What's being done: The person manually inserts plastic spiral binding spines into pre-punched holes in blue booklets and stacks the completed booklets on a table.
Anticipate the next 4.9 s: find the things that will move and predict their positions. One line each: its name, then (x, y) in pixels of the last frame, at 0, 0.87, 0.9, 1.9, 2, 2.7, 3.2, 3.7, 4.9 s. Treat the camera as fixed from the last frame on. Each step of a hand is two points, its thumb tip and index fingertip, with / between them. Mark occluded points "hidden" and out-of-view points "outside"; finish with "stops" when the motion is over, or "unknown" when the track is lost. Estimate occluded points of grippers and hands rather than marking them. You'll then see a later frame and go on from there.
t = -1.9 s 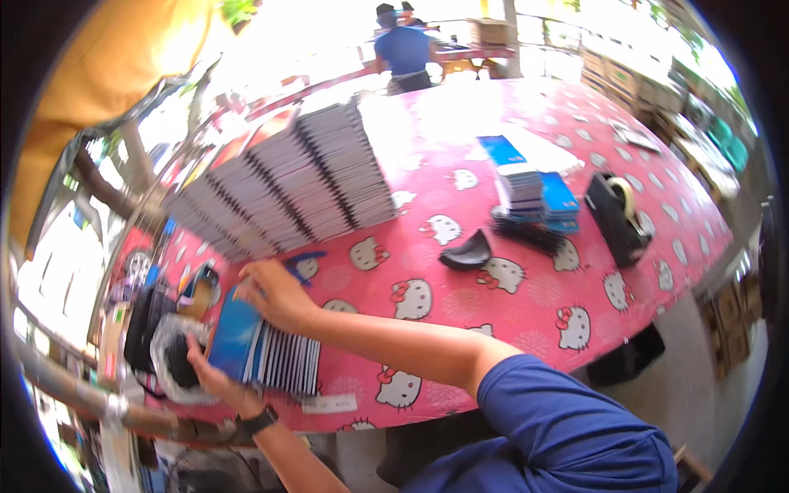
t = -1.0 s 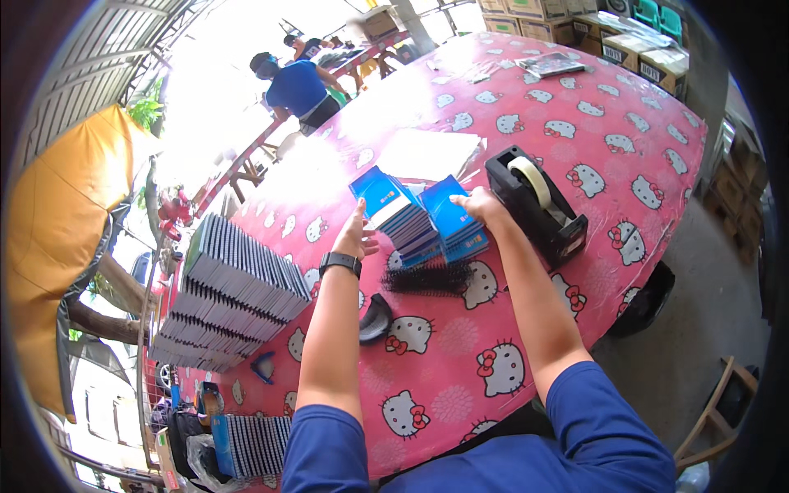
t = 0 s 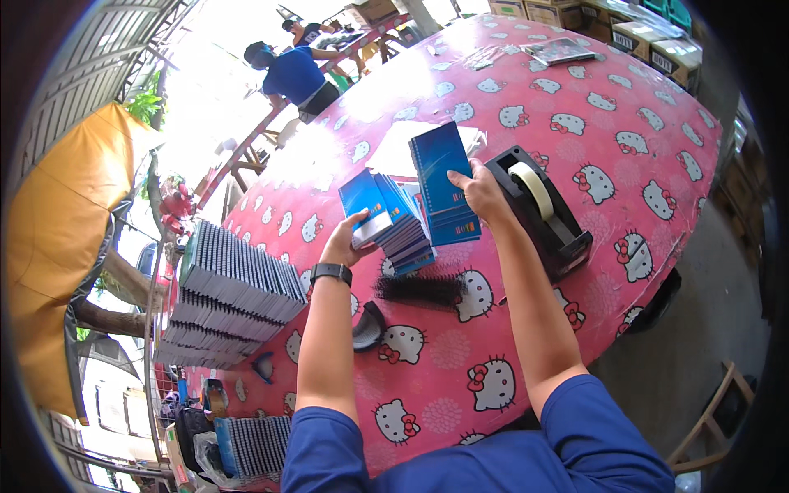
thick stack of unbound blue booklets: (376, 210) (375, 235) (380, 233) (365, 220) (367, 218) (340, 235) (323, 319) (304, 346) (313, 317)
thin stack of unbound blue booklets: (444, 179) (372, 171) (372, 168) hidden hidden hidden hidden hidden hidden
left hand: (364, 208)/(368, 214) (345, 211)/(363, 215) (345, 205)/(366, 211) (345, 214)/(358, 215) (346, 215)/(359, 215) (316, 242)/(328, 234) (297, 334)/(313, 317) (281, 358)/(292, 347) (324, 332)/(275, 332)
right hand: (448, 169)/(453, 163) (376, 169)/(377, 173) (373, 164)/(374, 168) (408, 226)/(401, 216) (406, 231)/(401, 224) (402, 225)/(404, 210) (341, 308)/(341, 292) (350, 295)/(352, 291) (306, 300)/(325, 248)

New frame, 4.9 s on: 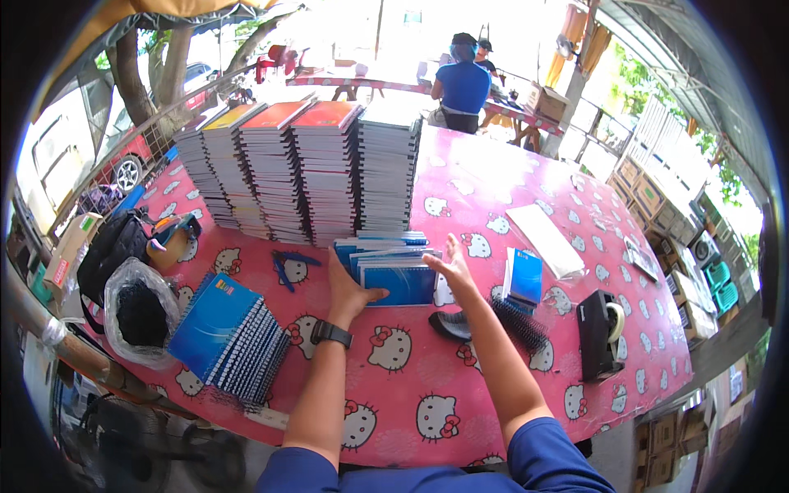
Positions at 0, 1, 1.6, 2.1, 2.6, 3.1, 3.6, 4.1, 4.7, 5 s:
thick stack of unbound blue booklets: (387, 270) (388, 263) (378, 260) (407, 269) stops
small stack of unbound blue booklets: (523, 279) (523, 279) (523, 279) (502, 275) (506, 277) (521, 272) (525, 266) (490, 265) (384, 309) (386, 304)
left hand: (386, 291)/(330, 248) (375, 283)/(344, 238) (351, 277)/(331, 239) (488, 270)/(467, 254) (498, 257)/(492, 266) (506, 258)/(503, 251) (502, 244)/(503, 240) (398, 240)/(404, 233) (328, 280)/(323, 256) (367, 332)/(344, 282)
right hand: (422, 256)/(450, 233) (402, 261)/(430, 228) (409, 249)/(430, 216) (519, 275)/(524, 271) (518, 275)/(515, 274) (526, 275)/(522, 274) (535, 269)/(521, 264) (500, 270)/(489, 261) (406, 317)/(389, 292) (420, 307)/(405, 279)

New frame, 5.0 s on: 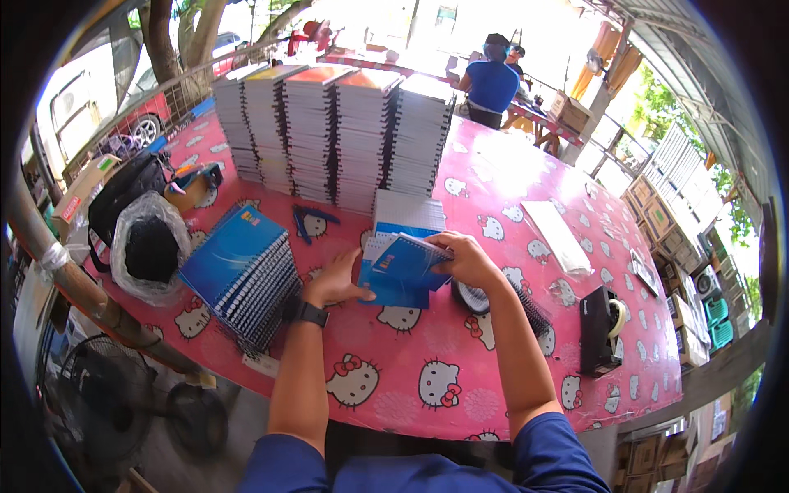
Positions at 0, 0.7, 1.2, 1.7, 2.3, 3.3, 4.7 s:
small stack of unbound blue booklets: (402, 267) (393, 254) (408, 255) (399, 253) hidden (407, 258) (407, 258)
blue booklet: hidden hidden hidden hidden (416, 250) (414, 298) (407, 303)
left hand: (379, 294)/(361, 244) (350, 239)/(351, 232) (404, 276)/(375, 229) (397, 273)/(370, 229) (392, 243)/(367, 213) (433, 301)/(444, 288) (428, 308)/(428, 303)
right hand: (434, 274)/(423, 244) (416, 269)/(404, 244) (417, 254)/(455, 228) (393, 269)/(411, 223) (430, 238)/(429, 226) (477, 294)/(483, 277) (508, 302)/(510, 294)

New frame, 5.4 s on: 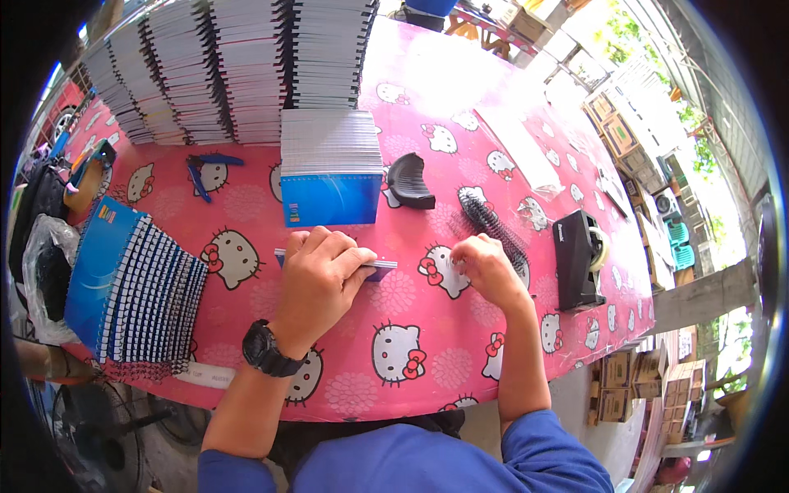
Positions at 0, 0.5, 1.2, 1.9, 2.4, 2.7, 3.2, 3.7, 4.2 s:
black curved rubber pad: (409, 182) (409, 182) (409, 182) (409, 182) (453, 214) (449, 220) (415, 258) (415, 252) (442, 275)
blue booklet: (335, 264) (337, 267) (338, 267) (338, 272) (339, 269) (339, 269) (359, 274) stops
black plastic spiral coil: (464, 259) (422, 267) (420, 271) (434, 284) (418, 301) (419, 305) (436, 292) (448, 297) (450, 300)
left hand: (369, 269)/(369, 258) (371, 277)/(374, 265) (371, 273)/(373, 263) (390, 293)/(390, 275) (393, 294)/(393, 278) (391, 300)/(389, 279) (373, 283)/(355, 265) stops
right hand: (455, 270)/(454, 257) (409, 280)/(403, 259) (414, 272)/(401, 260) (419, 215)/(421, 186) (449, 242)/(454, 208) (444, 239)/(445, 223) (433, 275)/(415, 254) (432, 267)/(413, 245) (484, 276)/(442, 278)

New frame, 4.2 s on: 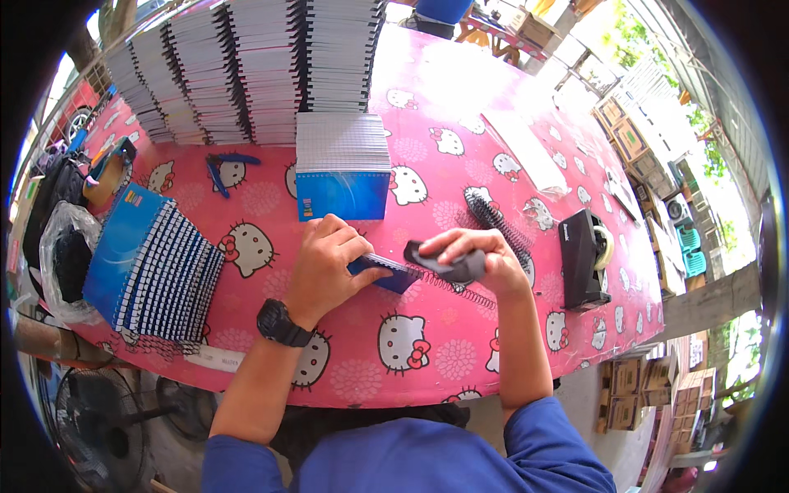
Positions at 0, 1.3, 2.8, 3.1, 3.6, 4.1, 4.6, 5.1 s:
black curved rubber pad: (444, 261) (399, 247) (443, 221) stops
blue booklet: (371, 267) (369, 272) (381, 277) (399, 290) (381, 299) (130, 239) (115, 249) (115, 249)
blue booklet: hidden hidden hidden hidden hidden hidden (339, 186) (370, 293)
black plastic spiral coil: (454, 288) (412, 287) (396, 275) (413, 287) (381, 286) (107, 232) (97, 239) (97, 239)
left hand: (383, 275)/(367, 256) (376, 269)/(354, 243) (388, 284)/(385, 270) (397, 297)/(396, 285) (387, 292)/(373, 281) (96, 266)/(85, 263) (108, 281)/(78, 271) (374, 268)/(388, 249)
right hand: (484, 263)/(446, 267) (420, 243)/(407, 243) (402, 293)/(417, 271) (407, 307)/(426, 280) (401, 306)/(400, 266) (403, 236)/(400, 229) (356, 169)/(357, 156) (403, 265)/(404, 246)

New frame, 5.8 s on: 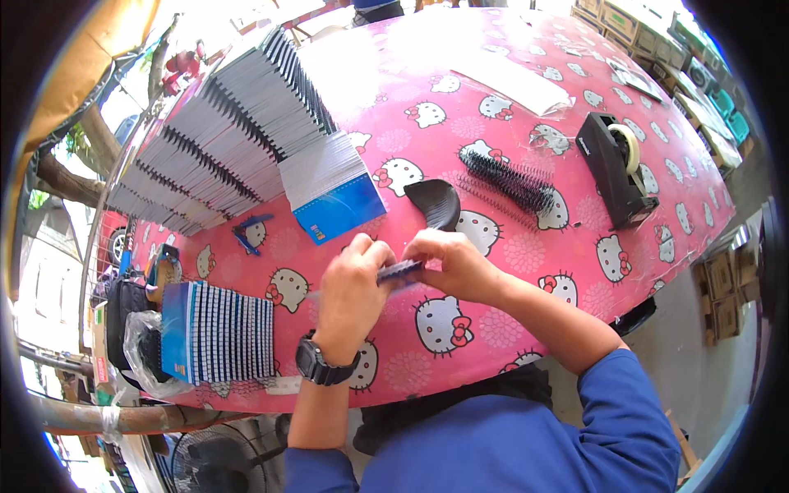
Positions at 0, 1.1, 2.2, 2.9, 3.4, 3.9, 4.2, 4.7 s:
black curved rubber pad: (435, 203) (435, 203) (435, 203) (432, 206) (425, 213) (428, 230) (417, 244) (408, 242)
blue booklet: (374, 281) (364, 261) (362, 263) (371, 268) (382, 269) (386, 268) (385, 269) (393, 265)
black plastic spiral coil: hidden (487, 192) (426, 245) (463, 287) (470, 261) (470, 264) (462, 265) (445, 270)
left hand: (399, 287)/(388, 263) (388, 254)/(394, 237) (388, 256)/(391, 247) (422, 271)/(413, 254) (413, 271)/(398, 254) (403, 269)/(387, 261) (406, 271)/(379, 239) (389, 267)/(365, 246)
right hand: (416, 279)/(411, 261) (473, 186)/(477, 179) (417, 250)/(410, 238) (447, 243)/(420, 199) (438, 215)/(427, 214) (439, 237)/(427, 236) (427, 233)/(419, 231) (423, 230)/(415, 225)

